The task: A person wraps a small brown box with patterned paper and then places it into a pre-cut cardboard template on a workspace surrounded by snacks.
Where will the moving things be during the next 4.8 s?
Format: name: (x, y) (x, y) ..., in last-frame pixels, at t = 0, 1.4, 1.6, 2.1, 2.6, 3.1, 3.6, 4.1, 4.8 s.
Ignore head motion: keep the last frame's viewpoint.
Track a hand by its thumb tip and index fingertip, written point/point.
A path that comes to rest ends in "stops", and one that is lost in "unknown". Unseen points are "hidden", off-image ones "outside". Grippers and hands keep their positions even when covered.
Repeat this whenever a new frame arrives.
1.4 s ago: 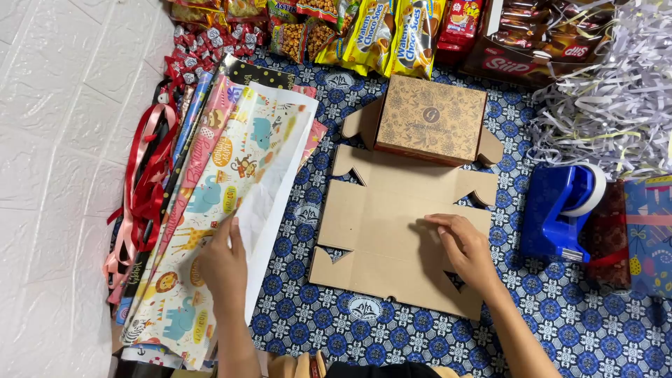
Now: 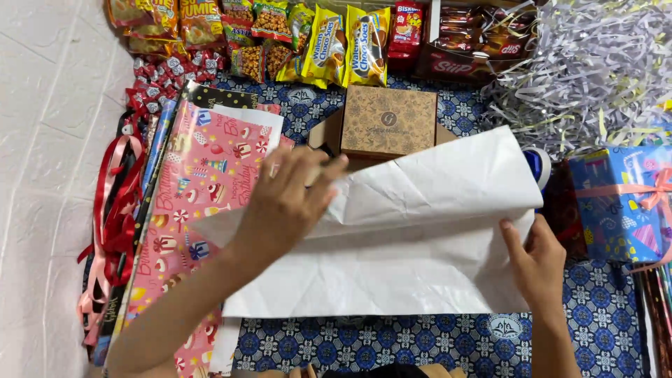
white animal-print wrapping paper sheet: (388, 242) (384, 221) (384, 221) (377, 221) stops
small brown floral-print box: (388, 122) (388, 122) (388, 122) (388, 122) (392, 106) (385, 99) (340, 218) stops
left hand: (333, 186)/(342, 158) (343, 236)/(335, 197) (335, 232)/(329, 197) (343, 137)/(337, 111) (356, 112)/(345, 108) (319, 87)/(327, 53) (322, 170)/(327, 168) (283, 184)/(283, 170) (252, 220)/(238, 198)
right hand: (506, 225)/(511, 235) (414, 231)/(426, 200) (420, 233)/(435, 203) (438, 145)/(443, 129) (425, 109)/(436, 112) (426, 181)/(436, 139) (370, 286)/(357, 275) (431, 249)/(429, 234) (487, 222)/(511, 207)

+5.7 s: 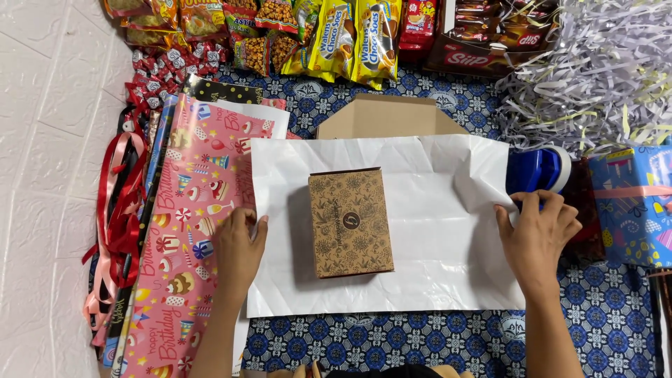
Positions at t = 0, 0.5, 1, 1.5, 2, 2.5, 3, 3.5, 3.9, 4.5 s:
white animal-print wrapping paper sheet: (388, 225) (413, 200) (401, 155) (399, 149) stops
small brown floral-print box: (351, 223) (367, 227) (403, 209) (401, 188) (402, 188) (400, 188) stops
left hand: (264, 219)/(254, 221) (288, 250)/(276, 269) (376, 298)/(384, 320) (342, 265)/(364, 272) (349, 215)/(350, 187) (351, 221)/(351, 190) (345, 219)/(346, 188) (349, 218)/(344, 183) (354, 219)/(341, 184) (349, 217)/(345, 186)
right hand: (500, 210)/(517, 200) (522, 141)/(537, 129) (423, 29)/(425, 2) (428, 120)/(433, 98) (441, 220)/(448, 192) (439, 225)/(446, 198) (434, 227)/(442, 200) (434, 226)/(443, 201) (422, 232)/(434, 205) (429, 230)/(431, 206)

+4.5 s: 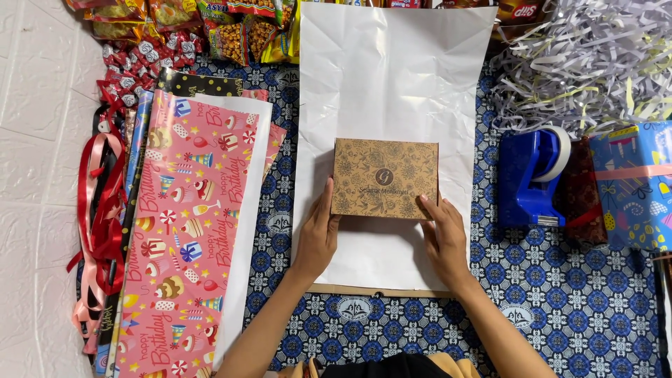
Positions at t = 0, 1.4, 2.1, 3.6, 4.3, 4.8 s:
white animal-print wrapping paper sheet: (385, 138) (385, 138) (386, 139) (389, 125) (391, 121) (390, 119)
left hand: (337, 213)/(331, 181) (340, 214)/(346, 188) (366, 271)/(369, 259) (383, 238)/(389, 207) (398, 227)/(392, 199) (395, 220)/(390, 202)
right hand: (423, 222)/(423, 197) (423, 221)/(423, 197) (382, 290)/(377, 262) (399, 184)/(405, 181) (390, 217)/(385, 180) (384, 51)/(388, 14)

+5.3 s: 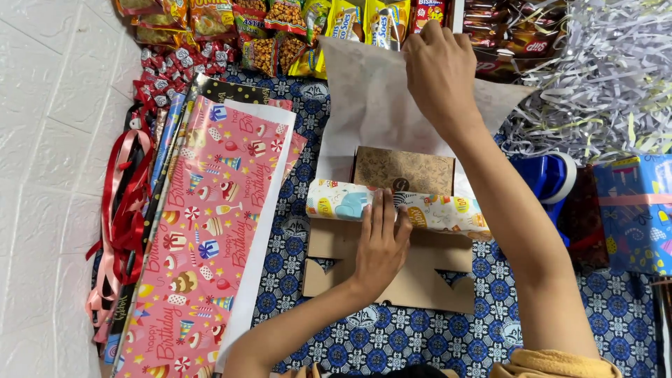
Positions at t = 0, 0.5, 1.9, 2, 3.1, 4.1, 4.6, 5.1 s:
white animal-print wrapping paper sheet: (404, 139) (409, 185) (405, 203) (407, 203) (405, 200) (405, 187) (404, 196) (405, 200)
left hand: (406, 230)/(403, 209) (400, 231)/(406, 211) (370, 253)/(367, 243) (361, 254)/(349, 220) (365, 216)/(368, 205) (369, 220)/(378, 214) (401, 272)/(407, 259) (405, 243)/(401, 244)
right hand: (411, 48)/(414, 49) (420, 195)/(402, 179) (398, 248)/(378, 224) (395, 251)/(377, 225) (382, 248)/(372, 228) (416, 234)/(420, 210) (415, 236)/(399, 207) (433, 241)/(402, 217)

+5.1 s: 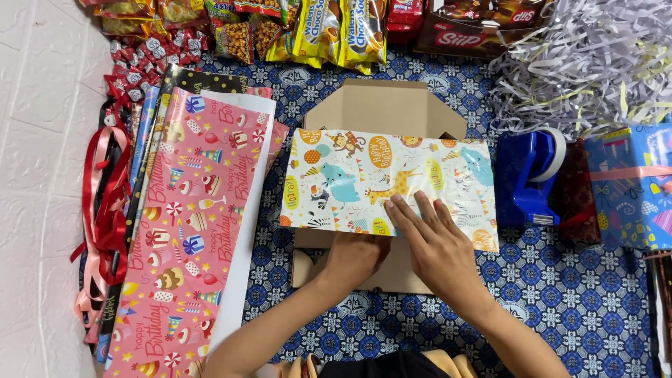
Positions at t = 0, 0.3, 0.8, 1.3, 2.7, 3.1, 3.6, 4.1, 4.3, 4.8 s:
left hand: (391, 231)/(388, 232) (373, 248)/(367, 255) (377, 232)/(372, 223) (369, 234)/(369, 209) (388, 224)/(386, 221) (387, 221)/(388, 214) (381, 229)/(394, 206) (379, 225)/(381, 199) (377, 241)/(383, 214) (359, 255)/(369, 228)
right hand: (418, 228)/(384, 204) (413, 230)/(384, 207) (397, 217)/(360, 193) (400, 235)/(360, 206) (412, 230)/(367, 197) (403, 223)/(367, 196) (413, 222)/(382, 191) (414, 232)/(364, 205) (413, 231)/(364, 204) (410, 231)/(370, 215)

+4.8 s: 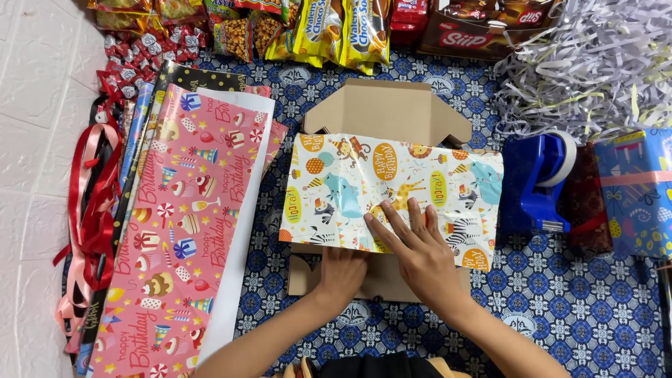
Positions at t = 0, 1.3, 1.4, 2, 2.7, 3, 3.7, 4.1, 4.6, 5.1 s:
white animal-print wrapping paper sheet: (392, 197) (393, 194) (394, 194) (393, 192) (393, 188) (393, 186) (394, 179) (394, 174) stops
left hand: (357, 262)/(369, 234) (285, 194)/(279, 185) (301, 186)/(280, 170) (323, 201)/(317, 212) (327, 212)/(325, 208) (325, 214)/(325, 211) (380, 219)/(388, 184) (371, 208)/(388, 186) stops
right hand: (413, 237)/(372, 219) (392, 234)/(366, 218) (391, 235)/(366, 219) (393, 235)/(365, 219) (387, 235)/(366, 219) (390, 232)/(370, 216) (400, 223)/(373, 214) (398, 212)/(389, 192) (414, 202)/(407, 185) (397, 175)/(383, 165)

